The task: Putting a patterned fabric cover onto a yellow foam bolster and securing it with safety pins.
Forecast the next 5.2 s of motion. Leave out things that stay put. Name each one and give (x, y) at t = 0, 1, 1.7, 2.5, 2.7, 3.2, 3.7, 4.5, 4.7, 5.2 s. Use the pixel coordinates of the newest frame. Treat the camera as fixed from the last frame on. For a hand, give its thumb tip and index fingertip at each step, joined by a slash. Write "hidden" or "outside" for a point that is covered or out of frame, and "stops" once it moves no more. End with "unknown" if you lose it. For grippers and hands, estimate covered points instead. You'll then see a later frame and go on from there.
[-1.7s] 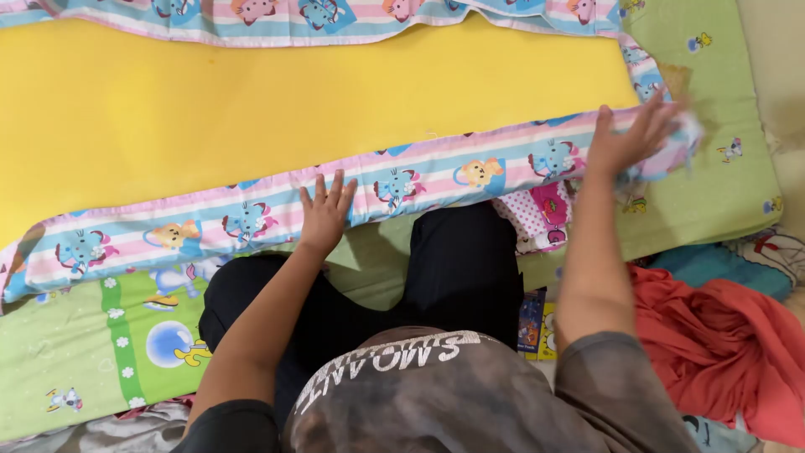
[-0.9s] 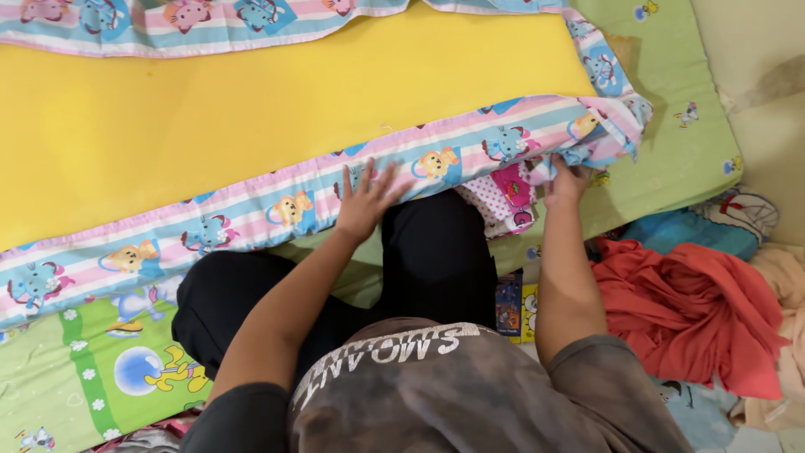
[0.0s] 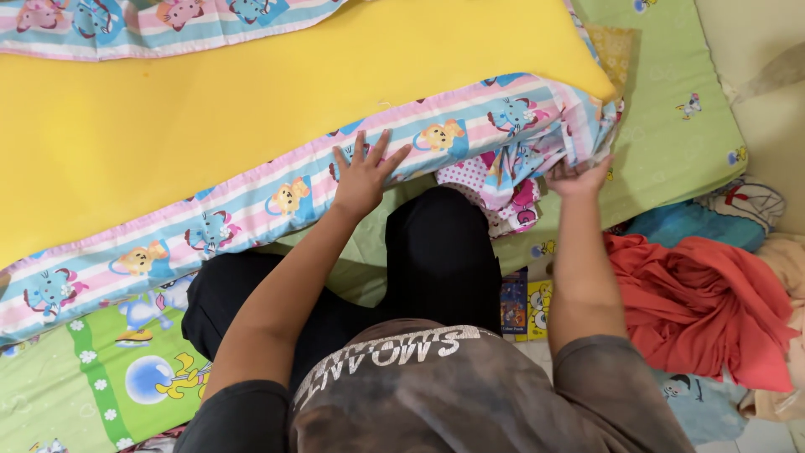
pink and blue striped cartoon fabric cover: (327, 170) (325, 172) (345, 160) (343, 195) (344, 196) (354, 187) (358, 175) (342, 184) (343, 189) (333, 221)
left hand: (397, 175)/(407, 146) (405, 186)/(401, 145) (447, 174)/(450, 143) (451, 129)/(445, 133) (453, 130)/(451, 129) (462, 124)/(454, 131) (434, 156)/(423, 135) (428, 160)/(415, 151) (432, 151)/(417, 145) (422, 145)/(411, 145)
right hand: (614, 156)/(580, 151) (676, 129)/(676, 131) (649, 82)/(651, 84) (627, 21)/(630, 30) (604, 43)/(605, 53) (600, 126)/(621, 130) (473, 175)/(490, 164) (494, 176)/(497, 176) (481, 183)/(482, 184) (477, 181)/(485, 185)

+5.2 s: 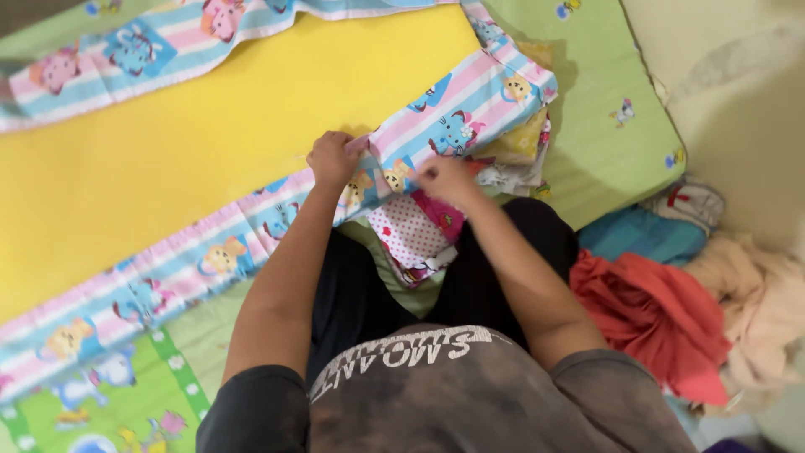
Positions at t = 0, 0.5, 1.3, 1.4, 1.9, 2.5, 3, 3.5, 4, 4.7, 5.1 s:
pink and blue striped cartoon fabric cover: (270, 224) (268, 225) (260, 234) (263, 235) (267, 233) (265, 230) (269, 232) (269, 246) (269, 254) (289, 238) (285, 230)
left hand: (359, 143)/(349, 144) (349, 159)/(336, 160) (365, 172)/(356, 165) (405, 205)/(397, 209) (439, 197)/(426, 192) (422, 191)/(414, 195) (403, 164)/(400, 169) (377, 144)/(374, 153) (378, 142)/(360, 138) (282, 217)/(265, 216) (275, 206)/(256, 214)
right hand: (414, 176)/(423, 180) (540, 81)/(551, 78) (579, 62)/(585, 66) (581, 59)/(587, 64) (587, 56)/(590, 62) (594, 58)/(597, 62) (585, 63)/(591, 67) (575, 60)/(579, 69) (461, 123)/(456, 99) (416, 150)/(419, 113) (409, 160)/(405, 127)

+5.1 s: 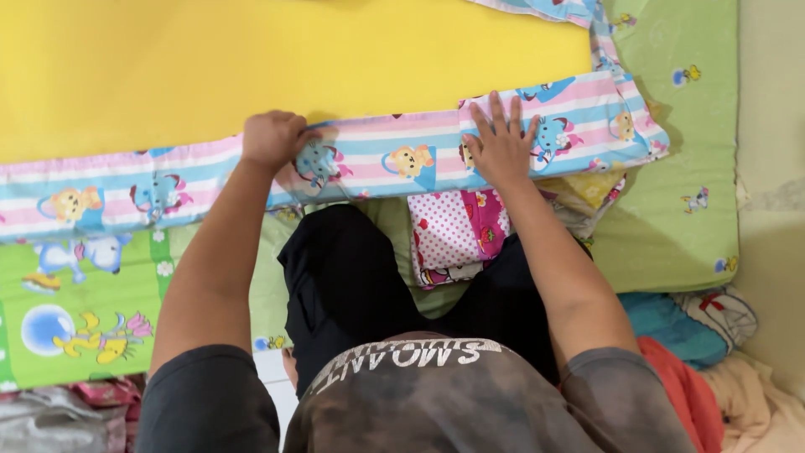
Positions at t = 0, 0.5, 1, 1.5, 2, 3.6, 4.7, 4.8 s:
pink and blue striped cartoon fabric cover: (321, 161) (305, 158) (287, 148) (426, 154) (454, 155) (368, 215) (255, 211) (243, 205)
yellow foam sheet: (270, 57) (270, 57) (271, 47) (391, 64) (353, 69) (249, 102) stops
left hand: (318, 134)/(297, 135) (390, 181)/(380, 141) (337, 166)/(362, 128) (387, 177)/(417, 149) (351, 171)/(340, 130) outside outside outside
right hand: (466, 138)/(475, 104) (538, 140)/(572, 146) (511, 132)/(524, 125) (648, 147)/(658, 139) (478, 149)/(492, 121) (187, 211)/(198, 185) (55, 148)/(75, 142) (50, 147)/(69, 142)

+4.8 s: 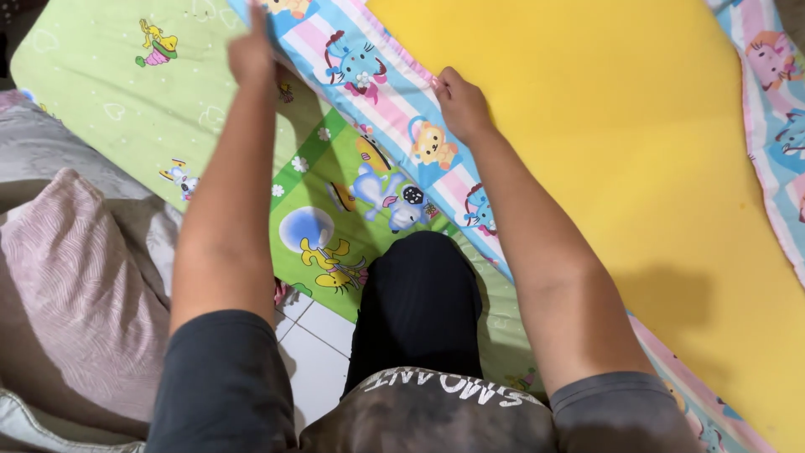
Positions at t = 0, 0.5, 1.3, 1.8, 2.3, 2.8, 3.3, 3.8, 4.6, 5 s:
pink and blue striped cartoon fabric cover: (482, 216) (512, 244) (595, 313) (588, 341) (571, 350) (588, 335) (571, 305) (584, 331) (595, 320) (599, 322)
yellow foam sheet: (635, 189) (635, 189) (635, 189) (620, 205) (609, 225) (678, 264) (682, 277) (691, 268) (692, 252) (692, 252)
left hand: (250, 2)/(248, 30) outside (423, 82)/(419, 60) (415, 101)/(412, 94) (426, 64)/(421, 60) (507, 235)/(509, 206) (514, 198)/(504, 192) (575, 289)/(578, 267) (599, 279)/(592, 272) (611, 287)/(613, 280)
right hand: (436, 82)/(444, 87) (439, 117)/(445, 93) (610, 89)/(694, 44) (609, 119)/(673, 63) (598, 127)/(630, 97) (578, 323)/(594, 302) (654, 360)/(676, 353) (720, 397)/(729, 397) outside (784, 428)/outside

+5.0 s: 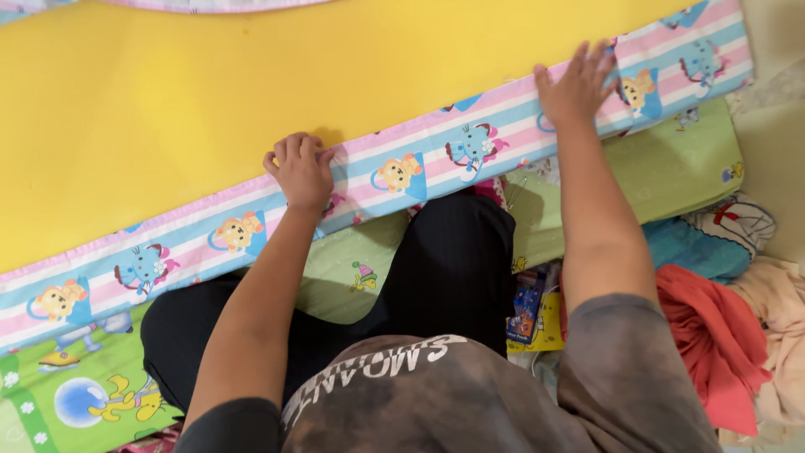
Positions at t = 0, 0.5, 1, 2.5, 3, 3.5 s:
pink and blue striped cartoon fabric cover: (365, 176) (322, 206) (303, 214) (326, 230) (329, 230) (333, 230)
left hand: (331, 152)/(323, 148) (406, 187)/(407, 152) (396, 177)/(394, 139) outside unknown
right hand: (544, 65)/(594, 40) (657, 69)/(670, 40) (654, 55)/(654, 41) outside unknown

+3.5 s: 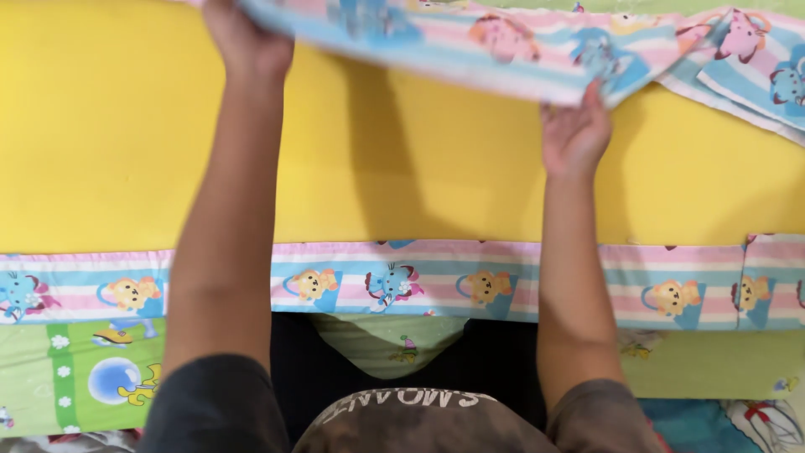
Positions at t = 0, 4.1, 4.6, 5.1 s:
pink and blue striped cartoon fabric cover: (392, 279) (377, 282) (399, 260) (401, 278)
right hand: (600, 84)/(590, 63) (200, 136)/(157, 126) (218, 143)/(181, 130) (196, 140)/(184, 127)

